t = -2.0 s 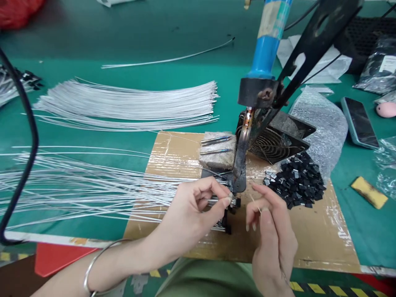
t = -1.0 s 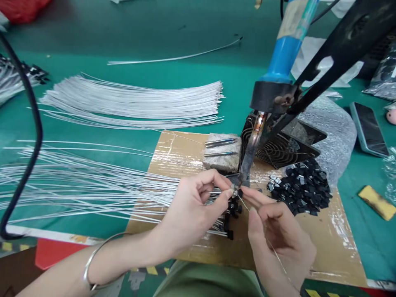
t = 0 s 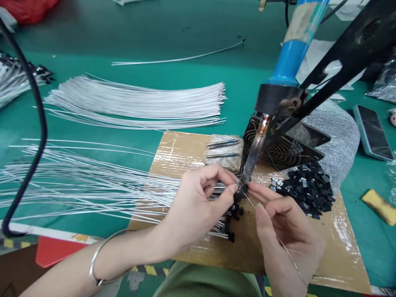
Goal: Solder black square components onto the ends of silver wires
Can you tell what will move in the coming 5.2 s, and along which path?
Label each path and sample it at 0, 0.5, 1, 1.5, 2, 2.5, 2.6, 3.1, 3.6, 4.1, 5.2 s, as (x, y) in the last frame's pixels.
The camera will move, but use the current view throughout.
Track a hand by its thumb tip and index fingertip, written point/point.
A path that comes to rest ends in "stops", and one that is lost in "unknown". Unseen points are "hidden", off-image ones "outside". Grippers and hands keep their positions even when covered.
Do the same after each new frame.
thin solder wire: (277, 238) (277, 239) (276, 239) (275, 240) (275, 240) (273, 241) (273, 241) (273, 242) (273, 242) (272, 242) (269, 244)
right hand: (256, 206)/(259, 222) (256, 205)/(258, 221) (255, 205)/(257, 220) (254, 207)/(255, 220) (253, 207)/(255, 222) (251, 207)/(254, 221) (252, 206)/(254, 221) (252, 205)/(255, 220) (252, 206)/(253, 219) (250, 206)/(252, 219) (247, 208)/(250, 217)

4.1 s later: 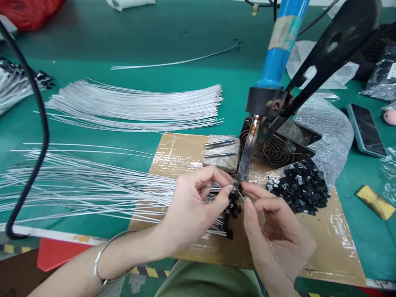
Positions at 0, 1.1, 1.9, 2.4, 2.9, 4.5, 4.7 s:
thin solder wire: (266, 237) (264, 238) (264, 239) (264, 239) (340, 234) hidden hidden
silver-white wire lead: (152, 182) (152, 184) (151, 184) (151, 184) (134, 185) hidden hidden
silver-white wire lead: hidden hidden hidden hidden hidden (108, 134) (117, 165)
left hand: (230, 187)/(229, 192) (230, 189)/(230, 195) (228, 190)/(230, 197) (229, 190)/(231, 197) (199, 187)/(208, 187) (153, 141)/(148, 148) (164, 186)/(158, 193)
right hand: (246, 203)/(248, 215) (243, 205)/(246, 213) (244, 203)/(245, 210) (243, 205)/(245, 212) (364, 228)/(325, 216) unknown

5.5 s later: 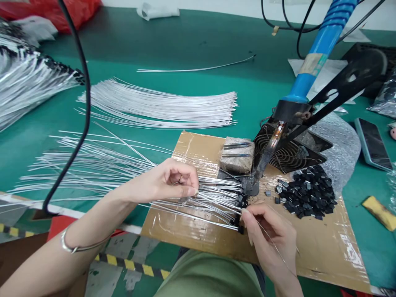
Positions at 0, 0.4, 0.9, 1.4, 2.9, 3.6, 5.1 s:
thin solder wire: (272, 243) (266, 238) (289, 213) (279, 227) (286, 228) (292, 229) (287, 226)
silver-white wire lead: (158, 167) (163, 169) (169, 166) (177, 170) (173, 174) stops
left hand: (198, 193)/(190, 200) (231, 206)/(234, 206) (245, 196)/(236, 204) (247, 196)/(240, 205) (243, 197)/(237, 209) (247, 197)/(238, 207) (238, 196)/(240, 207)
right hand: (245, 209)/(243, 225) (243, 212)/(241, 224) (308, 208)/(272, 201) (254, 202)/(246, 198) (254, 201)/(246, 205) (265, 197)/(248, 197) (253, 201)/(248, 206)

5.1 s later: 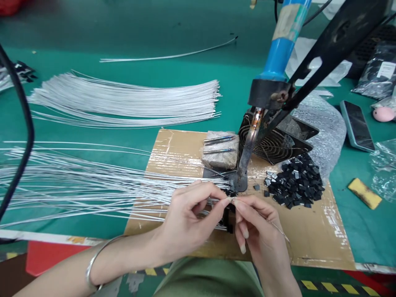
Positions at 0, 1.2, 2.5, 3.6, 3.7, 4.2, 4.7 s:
thin solder wire: (274, 225) (270, 229) (296, 231) (282, 226) (279, 226) (274, 226) (272, 225)
black square component: (257, 187) (257, 187) (257, 185) (244, 202) (241, 202) (236, 202) (234, 202)
left hand: (223, 197)/(225, 208) (229, 197)/(224, 207) (226, 198)/(228, 203) (227, 196)/(226, 205) (229, 195)/(228, 204) (232, 199)/(229, 208) (234, 198)/(227, 209)
right hand: (238, 202)/(234, 207) (238, 203)/(233, 201) (259, 186)/(257, 184) (248, 198)/(246, 198) (245, 198)/(244, 198) (240, 197)/(237, 199) (237, 197)/(234, 202)

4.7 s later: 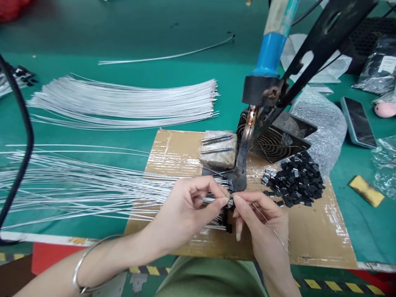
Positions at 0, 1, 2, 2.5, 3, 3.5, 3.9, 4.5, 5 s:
thin solder wire: (270, 224) (260, 219) (266, 225) (269, 224) (270, 224) (269, 225) (268, 225) (263, 229) (263, 230)
silver-white wire lead: (144, 183) (146, 182) (150, 177) (150, 177) (150, 176) (150, 177) stops
black square component: (231, 201) (232, 195) (235, 180) stops
left hand: (232, 198)/(225, 209) (232, 192)/(225, 200) (231, 180)/(228, 187) stops
right hand: (235, 196)/(232, 201) (262, 200)/(256, 180) (248, 193)/(250, 209) (247, 196)/(250, 209) (248, 197)/(251, 209) (247, 197)/(251, 210) (248, 193)/(250, 209) (246, 198)/(246, 209) (243, 199)/(245, 209)

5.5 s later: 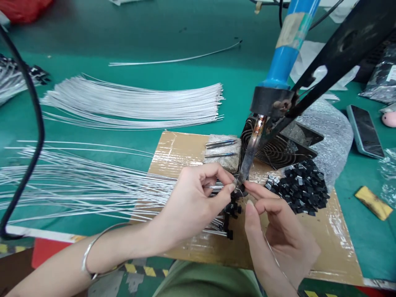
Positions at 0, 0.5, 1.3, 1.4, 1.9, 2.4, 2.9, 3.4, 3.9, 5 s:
right hand: (247, 206)/(248, 216) (246, 206)/(248, 215) (244, 209)/(247, 215) (244, 209)/(247, 215) (243, 207)/(245, 212) (244, 205)/(246, 212) (244, 204)/(246, 210) stops

